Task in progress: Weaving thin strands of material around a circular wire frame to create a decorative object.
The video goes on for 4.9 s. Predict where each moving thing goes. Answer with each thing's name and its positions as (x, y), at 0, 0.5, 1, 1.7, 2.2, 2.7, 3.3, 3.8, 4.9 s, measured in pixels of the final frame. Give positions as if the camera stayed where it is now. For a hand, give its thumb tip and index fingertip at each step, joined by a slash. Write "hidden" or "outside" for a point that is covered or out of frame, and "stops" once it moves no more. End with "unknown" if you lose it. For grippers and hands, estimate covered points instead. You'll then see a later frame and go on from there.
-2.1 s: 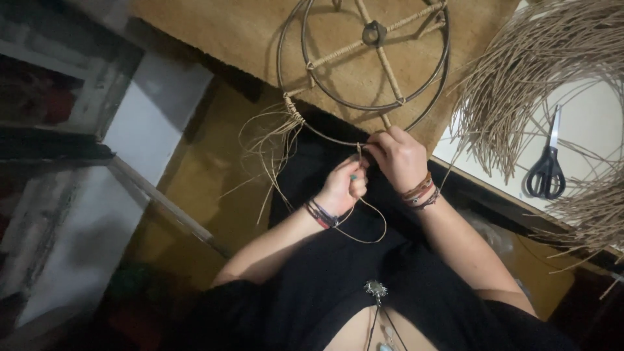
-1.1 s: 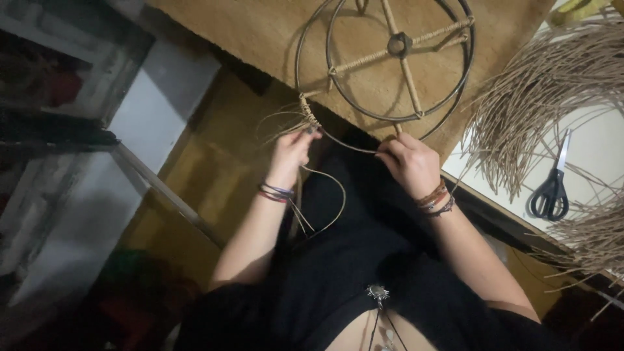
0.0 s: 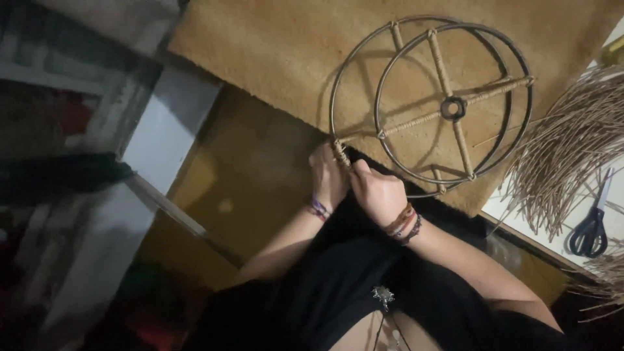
circular wire frame: (437, 107) (442, 110) (441, 106) (466, 116) (474, 130) stops
thin tan strand: hidden hidden hidden hidden hidden hidden outside (556, 300) (582, 315)
left hand: (348, 165)/(332, 140) (359, 157)/(343, 135) (343, 157)/(340, 149) (432, 225)/(445, 211) (527, 257)/(542, 256) (563, 279)/(586, 281) (575, 295)/(583, 299) (554, 213)/(563, 217) (555, 226)/(577, 237)
right hand: (351, 174)/(360, 175) (353, 176)/(361, 174) (346, 160)/(356, 162) (450, 231)/(453, 215) outside outside outside outside/(593, 292) (568, 327)/(543, 330)

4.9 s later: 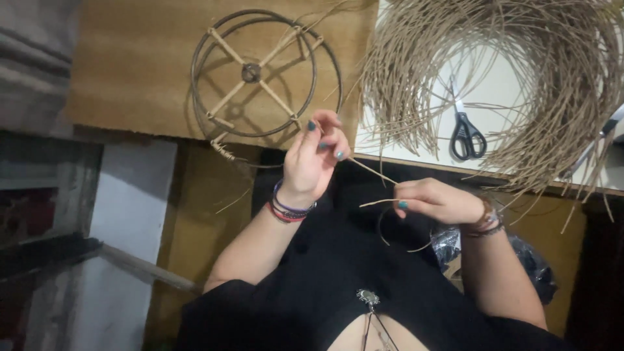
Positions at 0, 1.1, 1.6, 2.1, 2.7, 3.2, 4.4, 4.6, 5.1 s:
thin tan strand: (390, 181) (362, 170) (362, 191) (316, 184) (298, 154) (305, 166) (283, 161) (283, 160) (289, 161)
left hand: (311, 119)/(338, 120) (224, 126)/(232, 121) (215, 126)/(225, 123) (248, 165)/(274, 166) (282, 177)/(290, 179) (308, 150)/(314, 145) (294, 170)/(300, 162) (274, 143)/(282, 145) (258, 128)/(264, 124)
right hand: (400, 199)/(395, 213) (385, 170)/(373, 180) (380, 190)/(378, 192) (350, 176)/(343, 188) (322, 174)/(327, 153) (318, 173)/(322, 173) (306, 170)/(299, 172) (311, 168)/(307, 163) (320, 174)/(316, 171)

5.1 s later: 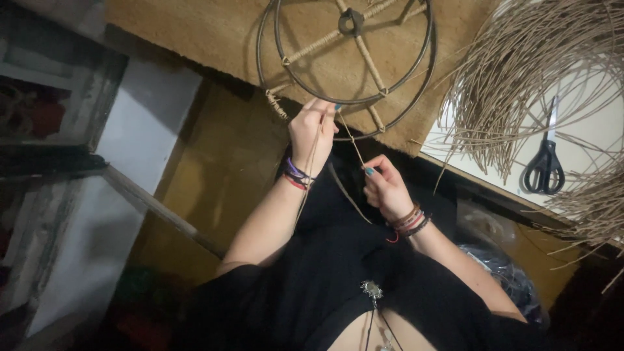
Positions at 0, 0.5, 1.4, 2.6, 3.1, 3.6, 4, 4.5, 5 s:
circular wire frame: (348, 45) (348, 45) (347, 43) (362, 48) stops
thin tan strand: (357, 152) (354, 153) (360, 201) (279, 142) (280, 156) stops
thin tan strand: hidden hidden hidden hidden (595, 113) outside (542, 188) (481, 211) (434, 220)
left hand: (331, 104)/(337, 101) (340, 177)/(347, 177) (345, 150)/(354, 160) (282, 143)/(279, 134) (408, 178)/(416, 175) (469, 199)/(483, 198) (501, 153)/(524, 158) (403, 106)/(412, 119) (365, 97)/(369, 89)
right hand: (370, 169)/(365, 165) (357, 168)/(348, 169) (363, 139)/(370, 138) (399, 163)/(395, 152) (606, 112)/(599, 106) outside (569, 202)/(544, 204) outside/(621, 222) (544, 223)/(528, 219)

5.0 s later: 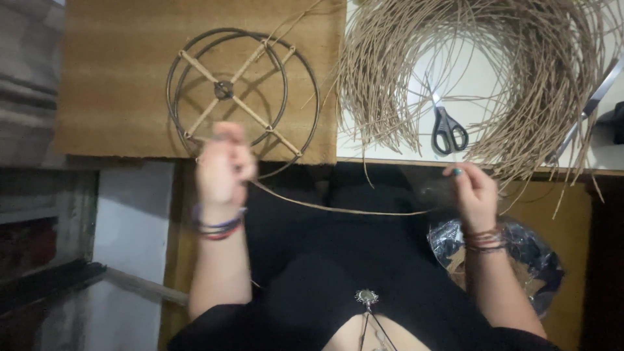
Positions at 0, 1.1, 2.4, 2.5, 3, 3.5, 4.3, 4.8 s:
thin tan strand: (346, 211) (371, 179) (300, 222) (301, 205) (294, 212) (290, 174) (293, 175) (287, 174)
left hand: (230, 139)/(226, 134) (273, 130)/(289, 122) (268, 190)/(264, 165) (268, 181)/(256, 154) (264, 182)/(260, 174) (308, 191)/(312, 190) (292, 163)/(284, 176) (285, 185)/(283, 180)
right hand: (459, 174)/(446, 176) (382, 181)/(374, 186) (295, 165)/(290, 163) (284, 155)/(286, 149) (284, 176)/(279, 150) (318, 183)/(309, 192) (300, 178)/(295, 174) (303, 179)/(297, 181)

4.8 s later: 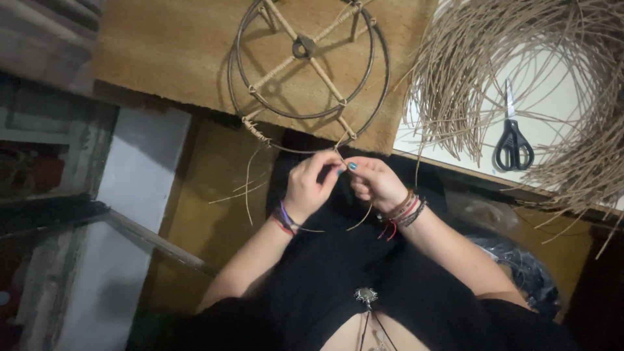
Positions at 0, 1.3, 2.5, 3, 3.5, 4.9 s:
thin tan strand: (340, 156) (327, 156) (330, 189) (318, 184) (259, 170) (271, 174)
left hand: (340, 167)/(341, 160) (290, 107)/(298, 114) (319, 155)/(334, 162) (307, 152)/(307, 144) (256, 159)/(254, 157) (404, 122)/(422, 94)
right hand: (352, 164)/(344, 165) (345, 171)/(340, 166) (333, 142)/(337, 143) (330, 145)/(333, 143) (354, 158)/(350, 149) (461, 180)/(451, 176)

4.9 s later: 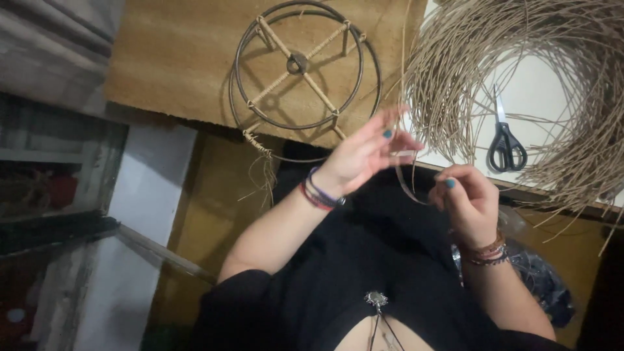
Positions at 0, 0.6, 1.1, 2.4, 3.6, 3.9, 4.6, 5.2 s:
thin tan strand: (402, 180) (394, 194) (416, 183) (385, 254) (342, 230) (347, 230) (358, 186) (332, 181)
left hand: (392, 130)/(407, 104) (418, 88)/(426, 74) (413, 143)/(406, 145) (381, 204)/(407, 172) (336, 160)/(349, 165) (361, 169)/(370, 161) (249, 129)/(260, 119) (235, 137)/(243, 127)
right hand: (450, 183)/(440, 180) (470, 176)/(460, 178) (480, 54)/(477, 52) (416, 187)/(406, 199) (378, 176)/(372, 180) (368, 178)/(363, 184) (405, 192)/(393, 197) (383, 201)/(382, 204)

